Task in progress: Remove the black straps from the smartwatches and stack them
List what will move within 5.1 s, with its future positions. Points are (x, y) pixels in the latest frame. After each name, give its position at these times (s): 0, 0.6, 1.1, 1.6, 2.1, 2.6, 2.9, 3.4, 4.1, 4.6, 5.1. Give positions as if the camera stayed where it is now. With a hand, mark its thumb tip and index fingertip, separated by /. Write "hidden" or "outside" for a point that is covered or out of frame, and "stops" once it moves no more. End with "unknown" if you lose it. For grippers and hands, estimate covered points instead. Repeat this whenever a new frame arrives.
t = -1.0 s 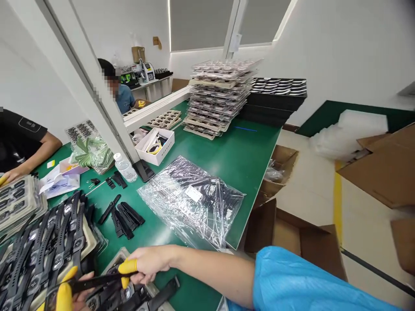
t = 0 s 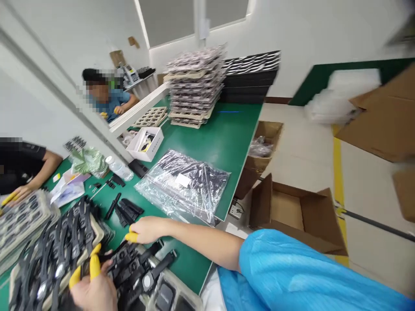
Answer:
black smartwatch body: (93, 287) outside outside (75, 290) (125, 257) (125, 257) (125, 254) (126, 254) (131, 257) (116, 275) outside
black perforated strap: (113, 251) (120, 308) outside (115, 271) hidden hidden hidden hidden hidden hidden outside
black buckle strap: hidden hidden hidden (137, 241) (139, 256) (139, 255) (139, 254) (139, 255) (143, 254) (137, 254) (154, 303)
right hand: (127, 243)/(139, 239) (131, 285)/(138, 278) (130, 306)/(139, 290) (125, 255)/(134, 249) (122, 265)/(134, 262) (124, 260)/(132, 258) (123, 254)/(133, 253) (124, 252)/(134, 251) (123, 258)/(138, 255) (129, 268)/(135, 267) (156, 305)/(158, 304)

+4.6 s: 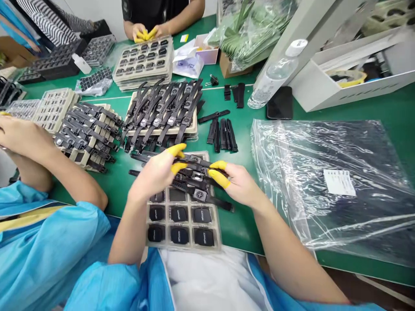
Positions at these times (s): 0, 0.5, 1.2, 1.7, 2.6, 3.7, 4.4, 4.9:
black smartwatch body: (193, 162) (175, 195) stops
black smartwatch body: hidden hidden hidden (153, 194) (201, 163) (200, 163) (173, 147) (164, 143)
black perforated strap: hidden (144, 175) (155, 184) stops
black buckle strap: (214, 168) (193, 200) (196, 202) stops
black perforated strap: hidden hidden (233, 136) (267, 152) (214, 179) (218, 175) (194, 165) (187, 159)
black buckle strap: hidden hidden (235, 139) (276, 140) (217, 181) (221, 179) (212, 181) (214, 179)
left hand: (182, 164)/(188, 152) (159, 190)/(165, 189) (148, 203)/(152, 200) (150, 197)/(153, 198) (195, 167)/(212, 157) (203, 168)/(207, 156) (179, 146)/(175, 147) (170, 141)/(164, 143)
right hand: (208, 171)/(207, 174) (198, 205)/(201, 207) (237, 151)/(234, 147) (270, 140)/(270, 138) (205, 165)/(206, 172) (214, 159)/(211, 161) (202, 168)/(199, 179) (203, 168)/(204, 180)

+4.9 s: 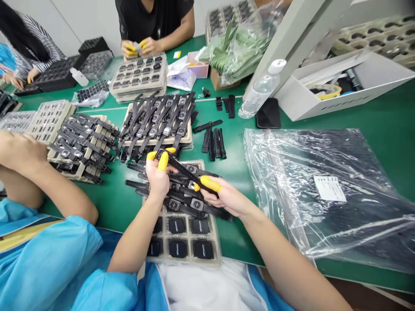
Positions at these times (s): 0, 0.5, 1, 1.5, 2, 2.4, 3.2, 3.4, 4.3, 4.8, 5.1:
black smartwatch body: (161, 155) (161, 156) (156, 155) (199, 176) (200, 174) (202, 176) (173, 170) (168, 177) (150, 208) stops
black smartwatch body: (200, 225) (200, 225) (200, 225) (200, 225) (200, 225) (200, 225) (200, 225) (200, 225) (200, 225) (203, 226) (206, 213)
black perforated strap: (184, 171) (183, 173) (179, 170) hidden hidden hidden (158, 168) (152, 176) (133, 202) stops
black buckle strap: (211, 190) (210, 193) (215, 184) (209, 190) (213, 187) (213, 188) (193, 177) hidden hidden hidden hidden
black perforated strap: hidden hidden hidden hidden hidden hidden hidden (223, 141) (232, 147) (246, 158) (233, 180)
black buckle strap: hidden hidden hidden hidden hidden hidden hidden hidden (235, 149) (269, 152) (236, 169)
left hand: (167, 154)/(161, 155) (166, 154)/(161, 155) (161, 152)/(158, 154) (192, 179)/(207, 169) (194, 178)/(207, 166) (200, 182)/(210, 170) (159, 179)/(167, 176) (144, 202)/(156, 199) (153, 207)/(153, 205) (197, 234)/(198, 238) (200, 215)/(199, 214)
right hand: (200, 180)/(201, 191) (199, 180)/(201, 192) (205, 174)/(207, 183) (198, 179)/(199, 185) (202, 175)/(205, 180) (202, 176)/(206, 180) (196, 187)/(195, 186) (215, 165)/(214, 156) (240, 158)/(238, 153) (272, 157)/(279, 145) (239, 161)/(236, 159)

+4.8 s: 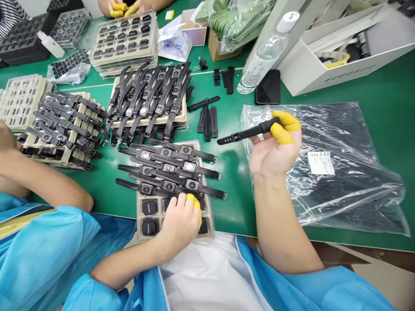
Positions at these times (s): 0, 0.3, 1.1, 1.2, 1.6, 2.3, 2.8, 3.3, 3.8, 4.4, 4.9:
black smartwatch body: (196, 204) (199, 191) (190, 159) (191, 158) (193, 156) (188, 157) (146, 143) (191, 159) (194, 160) stops
black perforated strap: (241, 135) (228, 157) (202, 175) (203, 175) (206, 170) (211, 178) (172, 154) hidden hidden hidden hidden
black buckle strap: (267, 125) (232, 144) (207, 178) (208, 178) (210, 174) (215, 184) (208, 171) stops
left hand: (191, 211)/(192, 214) (193, 194)/(193, 192) (184, 164)/(199, 151) (185, 164)/(199, 151) (191, 163)/(200, 148) (194, 160)/(190, 155) (149, 137)/(144, 141) (189, 164)/(199, 151) (187, 165)/(200, 151) (188, 165)/(199, 151) (194, 168)/(200, 153)
right hand: (269, 130)/(278, 117) (236, 135)/(232, 135) (192, 160)/(196, 167) (193, 160)/(196, 166) (197, 154)/(201, 155) (199, 153)/(197, 160) (194, 161)/(198, 170) (192, 162)/(197, 167) (192, 164)/(198, 168) stops

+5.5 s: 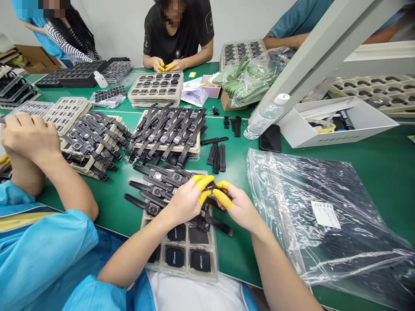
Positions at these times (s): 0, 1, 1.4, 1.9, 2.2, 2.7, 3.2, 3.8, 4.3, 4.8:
black smartwatch body: (209, 187) (198, 235) stops
black smartwatch body: (176, 233) (176, 233) (176, 233) (176, 233) (177, 231) (201, 213) (208, 194) (201, 188) (203, 190) (204, 187)
black buckle strap: (220, 200) (221, 245) (221, 250) stops
black perforated strap: hidden hidden hidden (223, 155) (223, 155) (227, 161) (235, 168) (216, 210) (217, 211) (217, 201)
black buckle strap: hidden hidden hidden hidden hidden (228, 165) (237, 171) (220, 219) (221, 220) (219, 207)
left hand: (203, 192)/(214, 177) (176, 220)/(182, 225) (175, 228)/(177, 227) (171, 243)/(169, 242) (169, 233)/(169, 236) (197, 217)/(198, 217) (209, 201)/(210, 194) (191, 192)/(210, 182) (192, 193)/(211, 183) (198, 191)/(212, 179)
right hand: (211, 191)/(212, 193) (223, 250)/(226, 249) (228, 177)/(224, 167) (224, 174)/(222, 168) (224, 171)/(223, 166) (229, 170)/(230, 168) (240, 175)/(239, 173) (202, 195)/(202, 201) (204, 195)/(203, 200) (209, 189)/(209, 194)

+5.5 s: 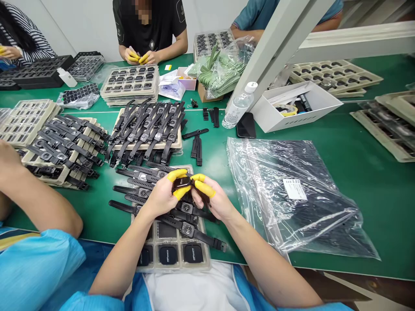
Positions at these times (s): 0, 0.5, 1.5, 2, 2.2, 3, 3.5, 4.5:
black smartwatch body: (182, 183) (146, 165) (188, 183) (190, 188) (188, 189) (163, 213) (168, 230) (166, 229)
black perforated strap: (203, 197) (166, 182) hidden hidden hidden (145, 212) (152, 225) (146, 221)
black buckle strap: (206, 202) (202, 187) (200, 195) (200, 199) (199, 201) (181, 218) (185, 236) (187, 236)
left hand: (186, 187)/(188, 174) (154, 161)/(150, 162) (185, 189)/(196, 175) (187, 193)/(193, 180) (188, 194)/(195, 181) (144, 211)/(150, 209) (147, 224)/(151, 223) (129, 231)/(139, 225)
right hand: (193, 182)/(191, 186) (193, 183)/(196, 186) (191, 185)/(193, 188) (188, 188)/(194, 191) (188, 188)/(192, 191) (186, 222)/(189, 223) (191, 235)/(191, 233) (209, 165)/(207, 162)

